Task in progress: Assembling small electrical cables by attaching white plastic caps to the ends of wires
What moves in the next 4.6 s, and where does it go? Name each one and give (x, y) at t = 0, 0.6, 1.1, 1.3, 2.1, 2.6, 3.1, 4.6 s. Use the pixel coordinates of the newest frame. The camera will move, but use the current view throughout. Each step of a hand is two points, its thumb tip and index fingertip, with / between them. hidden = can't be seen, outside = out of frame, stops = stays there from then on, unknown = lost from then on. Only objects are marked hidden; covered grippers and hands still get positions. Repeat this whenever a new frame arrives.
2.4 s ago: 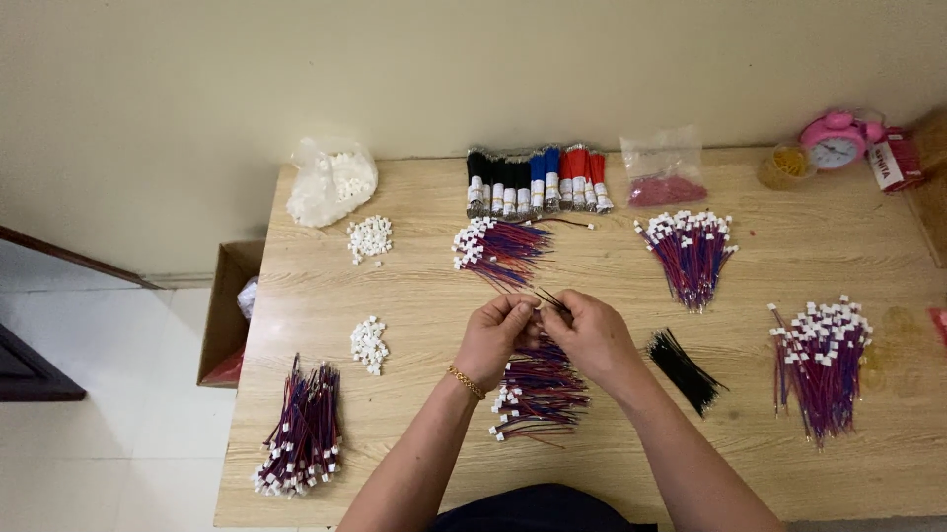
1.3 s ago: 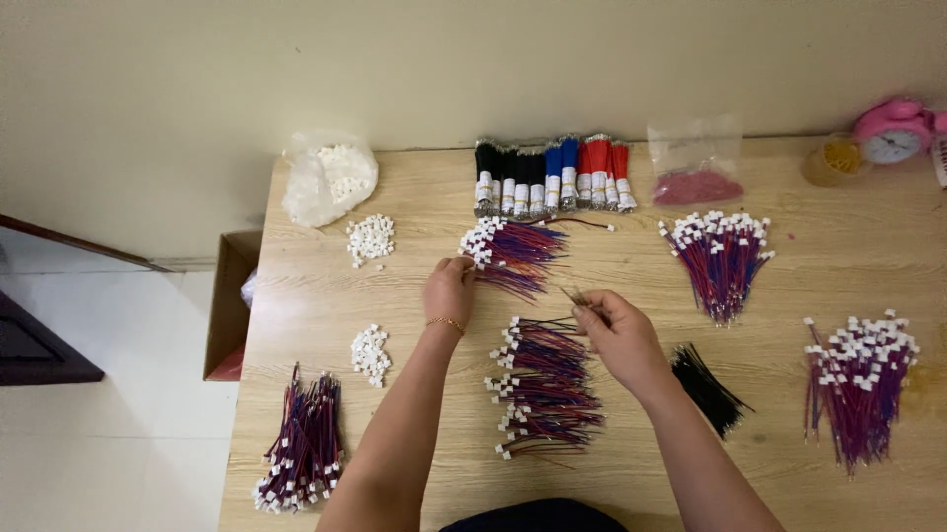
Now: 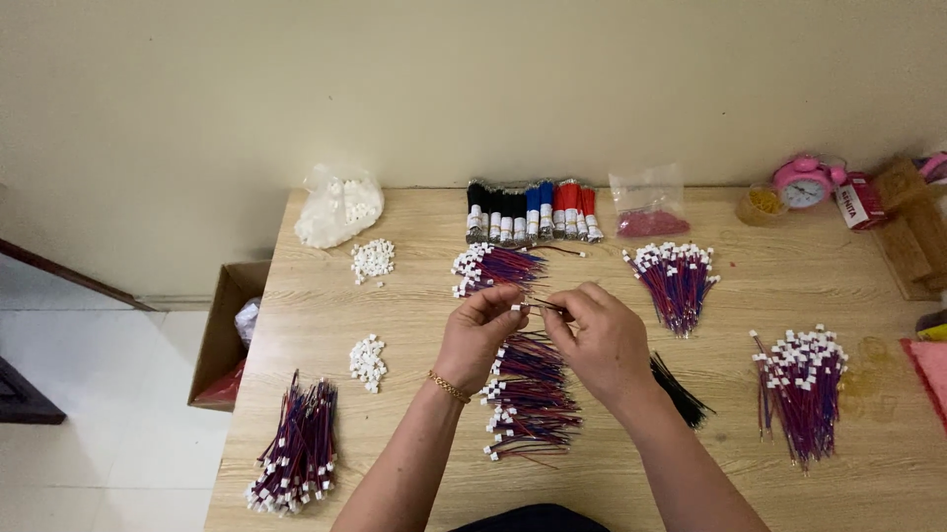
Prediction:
small bunch of black wires: (559, 310) (562, 311) (559, 320) (558, 320) (642, 342) (611, 338) (587, 339) (577, 324)
cable with white cap: (533, 306) (530, 311) (534, 321) (542, 316) (584, 334) (566, 334) (551, 340) (547, 336)
left hand: (519, 315)/(515, 292) (522, 317)/(516, 295) (529, 325)/(521, 302) (539, 322)/(528, 297) (573, 338)/(563, 312) (556, 339)/(545, 313) (544, 344)/(534, 319) (537, 336)/(533, 320)
right hand: (545, 314)/(549, 307) (550, 317)/(552, 310) (547, 323)/(548, 319) (551, 326)/(556, 322) (612, 349)/(619, 346) (592, 347)/(599, 350) (568, 345)/(576, 347) (557, 338)/(563, 336)

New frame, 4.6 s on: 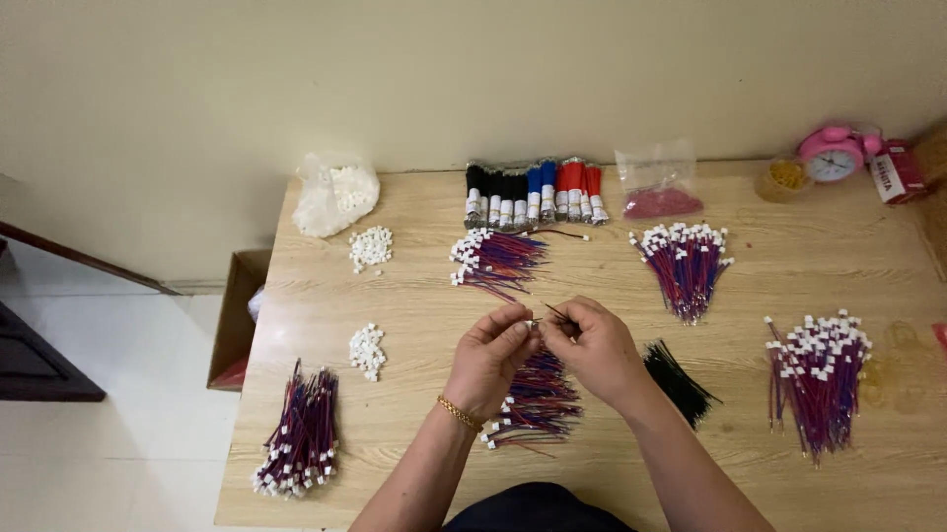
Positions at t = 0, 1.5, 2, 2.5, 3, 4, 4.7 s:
small bunch of black wires: (562, 316) (566, 312) (556, 328) (591, 286) (571, 299) (570, 329) (575, 334)
cable with white cap: hidden hidden hidden hidden (488, 289) (541, 321) (543, 325)
left hand: (524, 327)/(521, 310) (532, 319)/(535, 311) (524, 336)/(527, 330) (486, 309)/(484, 296) (465, 281)/(458, 277) (537, 315)/(537, 312) (522, 318)/(530, 311)
right hand: (541, 331)/(548, 328) (547, 322)/(553, 320) (542, 333)/(544, 329) (589, 286)/(578, 293) (572, 301)/(566, 305) (549, 325)/(543, 319) (554, 337)/(552, 336)

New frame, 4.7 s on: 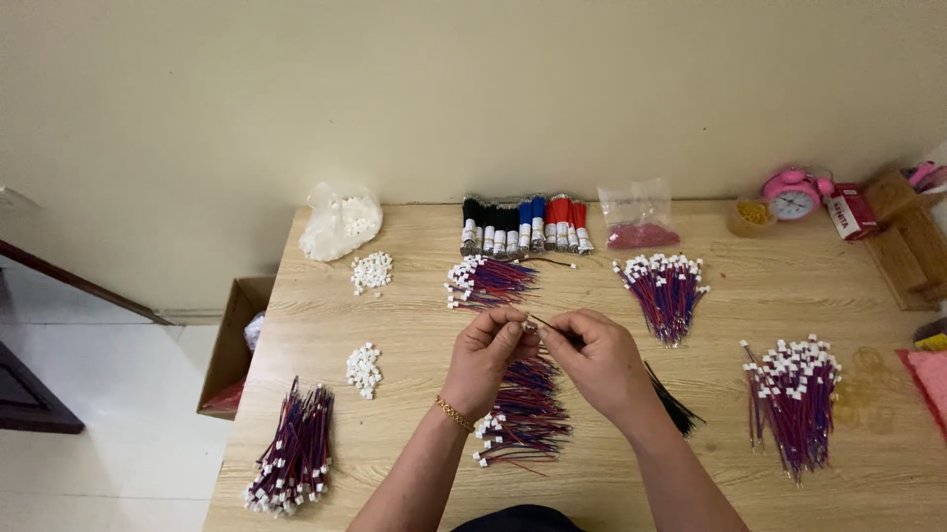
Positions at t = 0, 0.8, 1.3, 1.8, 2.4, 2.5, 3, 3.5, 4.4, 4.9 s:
small bunch of black wires: (562, 332) (553, 327) (544, 334) (532, 330) (531, 330) (527, 332) (532, 317) (544, 294) (551, 319) (552, 317)
cable with white cap: (534, 328) (531, 327) (528, 337) (519, 335) (517, 337) (518, 338) hidden hidden hidden hidden
cable with white cap: hidden hidden hidden hidden hidden hidden (491, 310) (503, 304) (527, 318) (528, 317)
left hand: (516, 324)/(523, 319) (516, 325)/(521, 321) (519, 344)/(523, 339) (516, 341)/(517, 336) (505, 332)/(508, 328) (469, 298)/(472, 300) (471, 299)/(464, 297) (497, 303)/(494, 292) (510, 319)/(514, 309) (513, 317)/(517, 309)
right hand: (544, 336)/(542, 336) (539, 333)/(544, 337) (533, 339)/(538, 344) (524, 333)/(522, 341) (521, 330)/(526, 335) (516, 334)/(521, 337) (531, 320)/(529, 326) (536, 292)/(531, 288) (532, 321)/(539, 324) (534, 319)/(540, 322)

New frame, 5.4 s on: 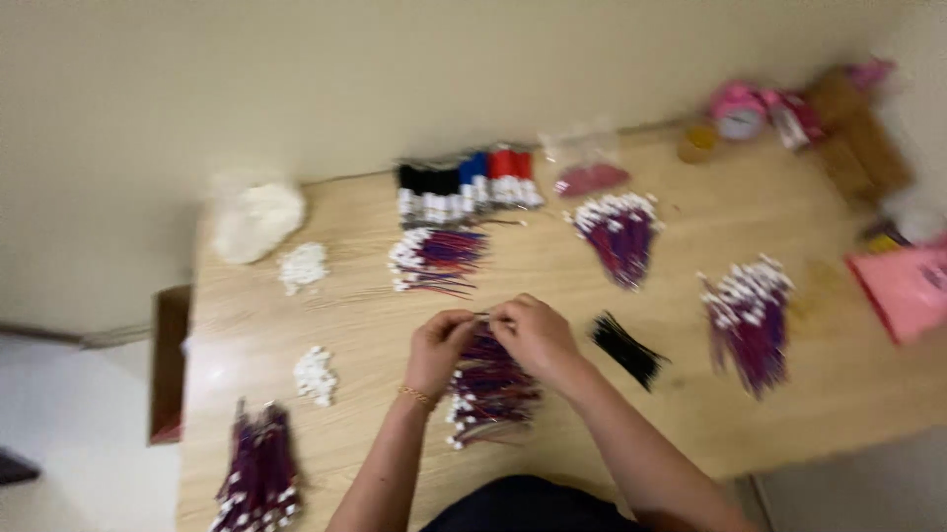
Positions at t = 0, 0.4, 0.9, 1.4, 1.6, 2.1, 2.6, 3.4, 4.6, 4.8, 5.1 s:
thick bunch of black wires: hidden (610, 330) (609, 332) (632, 301) (591, 301) (543, 323) (548, 302) (503, 282) (494, 305) stops
cable with white cap: hidden hidden hidden hidden hidden hidden (438, 285) (435, 285) (465, 310) stops
left hand: (472, 323)/(472, 315) (484, 344)/(474, 318) (493, 370)/(481, 339) (506, 344)/(492, 318) (498, 304)/(502, 277) (486, 300)/(493, 285) (419, 277)/(407, 273) (423, 285)/(425, 275) (456, 311)/(458, 299) stops
right hand: (493, 327)/(492, 320) (609, 341)/(628, 326) (611, 332)/(619, 331) (629, 301)/(628, 295) (594, 307)/(588, 295) (547, 329)/(533, 317) (533, 303)/(532, 306) (478, 287)/(476, 283) (480, 313)/(480, 299) (480, 311)/(484, 302) (477, 313)/(485, 306)

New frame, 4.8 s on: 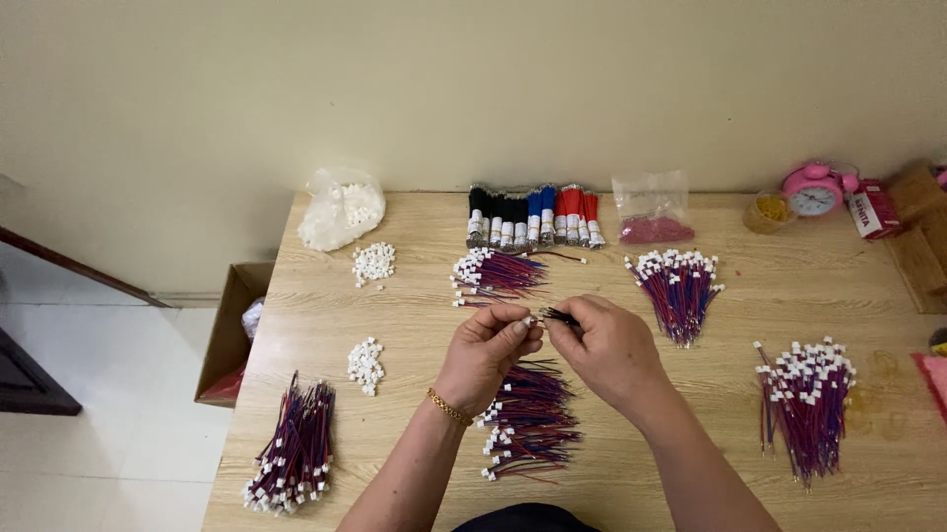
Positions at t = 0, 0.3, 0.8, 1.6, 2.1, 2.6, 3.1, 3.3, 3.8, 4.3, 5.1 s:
cable with white cap: (534, 322) (532, 321) (535, 323) (523, 343) hidden hidden hidden hidden hidden hidden hidden
cable with white cap: hidden hidden hidden (487, 299) (497, 293) (539, 312) (565, 318) (565, 320) (571, 307) (541, 326) (542, 327)
left hand: (523, 325)/(526, 314) (522, 321)/(526, 312) (527, 325)/(531, 316) (465, 308)/(464, 302) (475, 309)/(476, 302) (533, 323)/(532, 313) (531, 324)/(532, 321) (531, 326)/(534, 324) (533, 332)/(529, 318) (521, 325)/(527, 313) (524, 330)/(527, 314)
right hand: (548, 325)/(552, 317) (545, 326)/(551, 322) (540, 328)/(546, 326) (563, 305)/(558, 316) (559, 304)/(549, 310) (553, 321)/(548, 336) (555, 334)/(552, 352) (550, 331)/(551, 325) (558, 329)/(559, 321) (547, 333)/(555, 330) (545, 333)/(553, 332)

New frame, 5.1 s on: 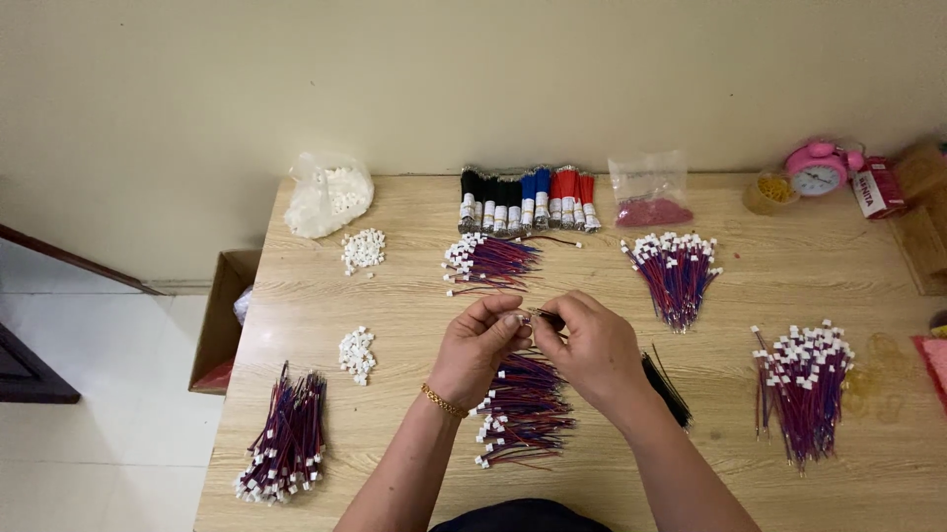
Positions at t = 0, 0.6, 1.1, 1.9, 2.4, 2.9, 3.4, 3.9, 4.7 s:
thick bunch of black wires: (550, 318) (555, 310) (548, 296) (557, 319) (565, 324) (565, 323) (557, 316) (548, 309) (566, 279)
cable with white cap: (530, 319) (518, 344) (513, 325) hidden hidden hidden hidden hidden hidden
cable with white cap: (482, 290) (482, 290) (480, 294) (524, 321) (535, 326) (536, 327) (535, 320) (532, 316) (541, 295)
left hand: (514, 320)/(517, 303) (501, 346)/(499, 335) (454, 302)/(454, 298) (523, 317)/(524, 314) (525, 324)/(531, 310) (521, 322)/(529, 312) (522, 319)/(527, 310) (525, 322)/(530, 317) (452, 285)/(450, 280)
right hand: (534, 324)/(543, 322) (544, 313)/(545, 320) (545, 301)/(545, 306) (541, 330)/(540, 327) (549, 331)/(556, 325) (546, 333)/(554, 332) (545, 324)/(553, 320) (528, 314)/(547, 318) (562, 282)/(555, 280)

